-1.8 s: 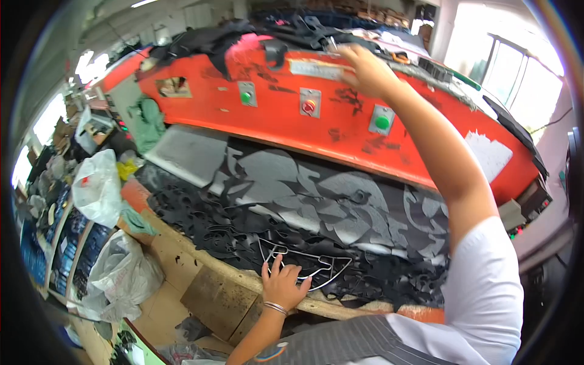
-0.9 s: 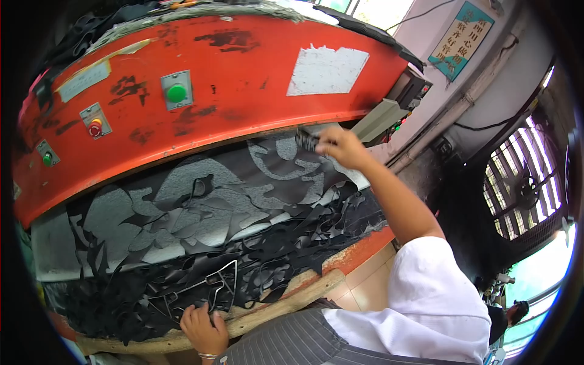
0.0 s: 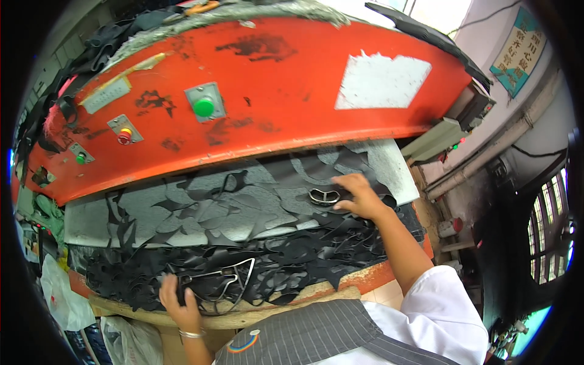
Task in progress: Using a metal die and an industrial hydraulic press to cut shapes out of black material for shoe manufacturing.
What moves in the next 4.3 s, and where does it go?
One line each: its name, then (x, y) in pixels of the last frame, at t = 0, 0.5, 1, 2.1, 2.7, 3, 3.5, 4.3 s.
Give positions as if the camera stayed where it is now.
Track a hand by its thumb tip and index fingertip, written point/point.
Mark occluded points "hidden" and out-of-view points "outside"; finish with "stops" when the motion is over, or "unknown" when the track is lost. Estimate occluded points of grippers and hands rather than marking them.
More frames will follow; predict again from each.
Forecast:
small oval metal cutting die: (323, 196) (323, 196) hidden (325, 158) (317, 162) stops
sliding press table with grey cutting board and padded handle: (242, 239) (242, 239) (249, 246) (349, 201) stops
left hand: (185, 289)/(171, 275) (79, 195)/(63, 200) (261, 322)/(259, 315) (274, 307)/(264, 311) (159, 209)/(155, 201) (82, 169)/(68, 169) (271, 308)/(270, 305) (324, 231)/(322, 224)
right hand: (339, 202)/(338, 180) (205, 181)/(219, 159) (294, 320)/(295, 300) (320, 169)/(327, 165) (301, 171)/(315, 147) (195, 133)/(213, 119) (240, 236)/(248, 227) (298, 152)/(311, 142)

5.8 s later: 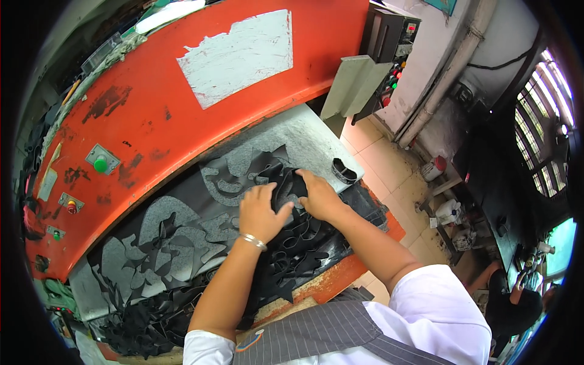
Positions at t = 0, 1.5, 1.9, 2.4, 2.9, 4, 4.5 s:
small oval metal cutting die: (344, 171) (335, 209) (339, 207) (343, 204) (278, 183) (273, 196) hidden
black sheet of material with cut-outs: (205, 214) (200, 211) (199, 214) (193, 222) (197, 238) stops
left hand: (285, 205)/(273, 185) (273, 189)/(263, 179) (298, 220)/(297, 203) (265, 187)/(269, 172) (266, 186)/(261, 163) (87, 293)/(84, 287) (58, 281)/(58, 291)
right hand: (300, 198)/(300, 175) (331, 220)/(337, 194) (340, 216)/(343, 191) (350, 207)/(341, 197) (284, 193)/(285, 171) (280, 201)/(287, 179) (119, 253)/(119, 227)

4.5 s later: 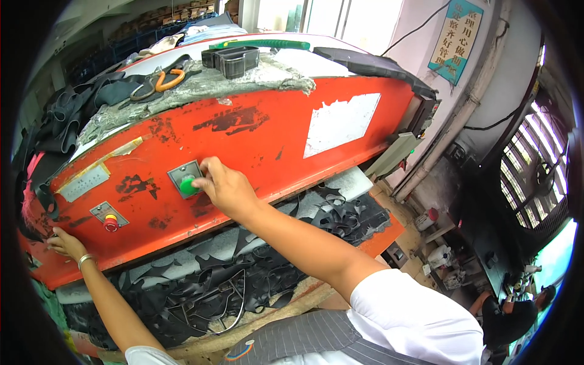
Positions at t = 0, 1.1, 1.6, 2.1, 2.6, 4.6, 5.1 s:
small oval metal cutting die: hidden (320, 175) (310, 176) (357, 222) hidden hidden hidden
black sheet of material with cut-outs: (233, 245) (233, 245) (219, 216) (224, 214) (218, 215) (172, 251) (172, 251)
left hand: (55, 228)/(47, 243) (308, 281)/(301, 276) (333, 249)/(329, 246) (336, 285)/(331, 289) (331, 235)/(325, 227) outside (218, 363)/(217, 361)
right hand: (193, 195)/(205, 170) (312, 205)/(321, 198) (306, 185)/(315, 180) (354, 226)/(360, 216) (365, 248)/(368, 237) (318, 267)/(310, 251) unknown

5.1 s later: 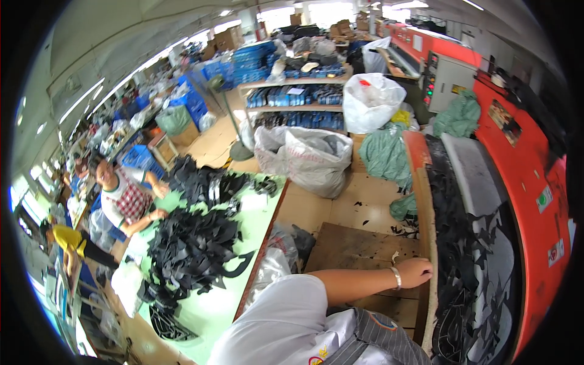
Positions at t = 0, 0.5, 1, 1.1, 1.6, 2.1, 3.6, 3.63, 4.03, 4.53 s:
large crescent-shaped metal cutting die: (463, 296) (463, 296) (463, 296) (463, 296) (463, 296) (463, 296) (455, 292) (455, 289) (496, 241) (496, 232)
black sheet of material with cut-outs: (493, 265) (496, 274) (499, 284) (501, 280) (500, 294) (505, 294) (505, 252) stops
left hand: (428, 276)/(427, 275) (442, 273)/(454, 263) (483, 221)/(487, 219) (488, 215)/(496, 209) (483, 204)/(484, 203) (469, 204)/(470, 203) (481, 218)/(485, 217) (481, 218)/(485, 217) (480, 218)/(483, 217) (483, 216)/(486, 212)

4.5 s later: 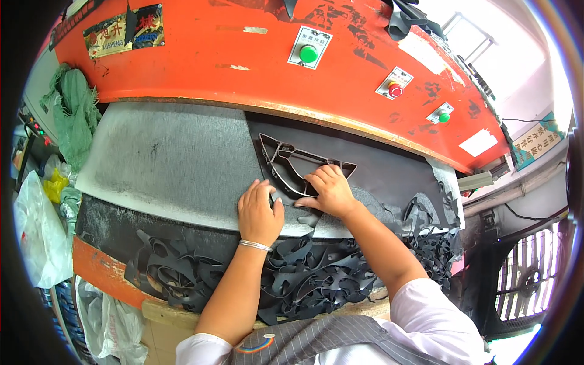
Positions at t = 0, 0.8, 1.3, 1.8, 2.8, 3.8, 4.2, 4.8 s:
large crescent-shaped metal cutting die: (304, 168) (303, 169) (302, 168) (301, 174) hidden (296, 182) (338, 157) (325, 159)
sliding press table with grey cutting board and padded handle: (292, 236) (292, 236) (292, 236) (292, 236) (291, 214) (309, 237) stops
left hand: (275, 201)/(270, 191) (256, 174)/(256, 168) (257, 170)/(255, 165) (254, 173)/(252, 167) (322, 341)/(321, 333) (292, 227)/(288, 207) (290, 221)/(285, 201) (279, 179)/(277, 171)
right hand: (300, 205)/(309, 179) (328, 195)/(337, 180) (329, 192)/(337, 177) (329, 196)/(336, 178) (352, 331)/(358, 318) (271, 190)/(271, 186) (368, 132)/(370, 128) (358, 165)/(359, 146)

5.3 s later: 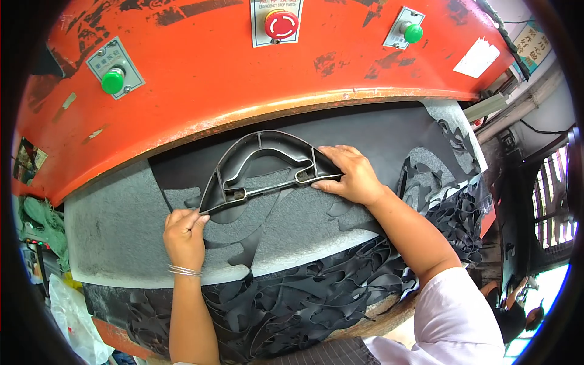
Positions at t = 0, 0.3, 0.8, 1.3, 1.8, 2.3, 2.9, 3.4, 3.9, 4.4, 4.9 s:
large crescent-shaped metal cutting die: (266, 169) (266, 171) (265, 180) (264, 191) (263, 206) (265, 167) (322, 233) (473, 201) (382, 163) (369, 156) (374, 161)
sliding press table with grey cutting board and padded handle: (287, 267) (287, 267) (287, 267) (282, 238) (275, 233) (298, 231) stops
left hand: (206, 219)/(201, 211) (204, 220)/(198, 215) (104, 191)/(110, 204) outside/(296, 360) outside/(292, 360) (203, 286)/(206, 282) (289, 253)/(288, 234) (443, 284)/(449, 254) (397, 228)/(386, 203) (409, 235)/(404, 226) (350, 205)/(345, 195)
right hand: (318, 188)/(322, 150) (318, 187)/(325, 150) (475, 68)/(496, 64) outside/(311, 361) outside/(305, 351) (219, 206)/(222, 194) (326, 298)/(318, 286) (468, 271)/(457, 201) (400, 199)/(387, 168) (394, 186)/(392, 153) (394, 184)/(400, 165)

